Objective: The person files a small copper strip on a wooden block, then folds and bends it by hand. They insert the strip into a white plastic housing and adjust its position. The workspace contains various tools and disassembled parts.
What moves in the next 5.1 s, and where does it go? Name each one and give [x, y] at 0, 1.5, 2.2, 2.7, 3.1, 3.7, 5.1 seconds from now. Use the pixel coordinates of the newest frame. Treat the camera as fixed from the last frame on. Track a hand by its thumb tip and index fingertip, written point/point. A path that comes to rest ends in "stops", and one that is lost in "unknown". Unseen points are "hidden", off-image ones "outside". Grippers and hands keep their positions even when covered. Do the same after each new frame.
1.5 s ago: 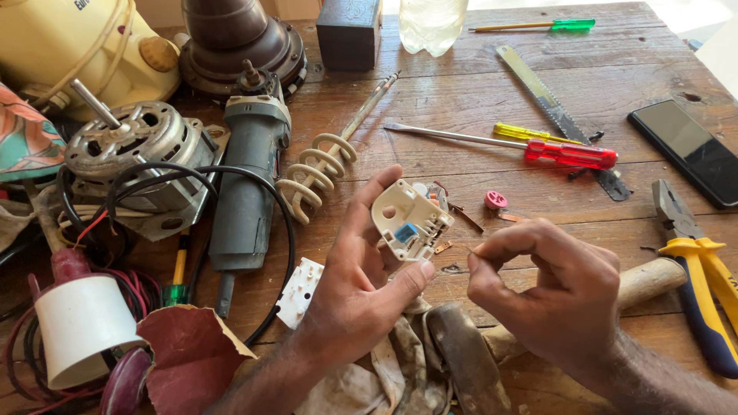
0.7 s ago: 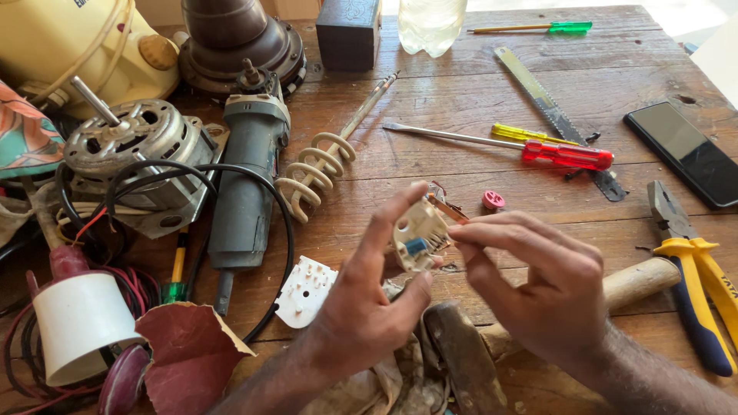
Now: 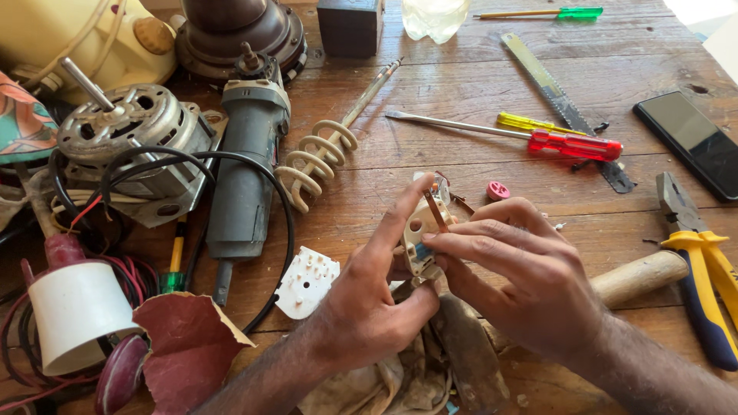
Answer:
white plastic housing: [422, 236] [414, 215] stops
left hand: [426, 288]/[422, 171] [415, 232]/[406, 173] [413, 231]/[402, 171] [413, 232]/[404, 172] [407, 229]/[400, 171] [406, 228]/[399, 171] [412, 231]/[404, 169]
right hand: [446, 271]/[433, 236] [458, 244]/[467, 226] [458, 242]/[462, 226] [458, 247]/[462, 231] [458, 241]/[469, 213] [458, 245]/[462, 220] [453, 246]/[467, 214]

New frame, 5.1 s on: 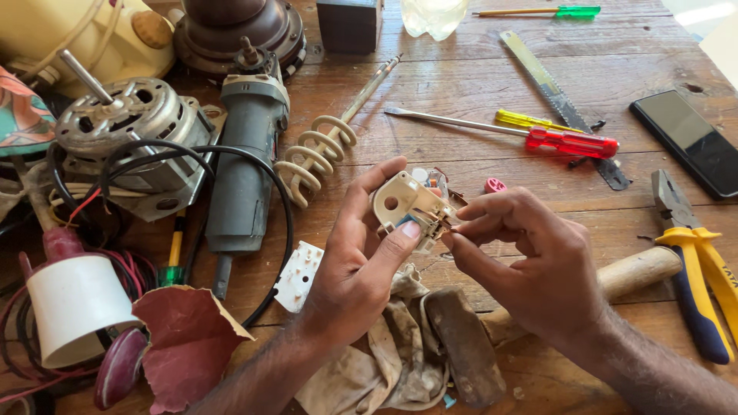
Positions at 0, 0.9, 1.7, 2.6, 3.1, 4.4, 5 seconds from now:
white plastic housing: [411, 210] [408, 211] [407, 210] [413, 214] [401, 206] [419, 249] [405, 239]
small copper strip: [432, 218] [438, 222] [428, 218] [439, 211] [437, 203] [454, 212] [434, 206]
left hand: [411, 226]/[403, 165] [406, 229]/[396, 166] [402, 223]/[397, 165] [419, 228]/[411, 166] [402, 225]/[402, 161] [430, 233]/[450, 216] [410, 209]/[424, 194]
right hand: [452, 242]/[465, 210] [456, 242]/[464, 232] [459, 239]/[462, 217] [458, 243]/[461, 216] [460, 235]/[460, 196] [471, 229]/[470, 211] [515, 192]/[528, 160]

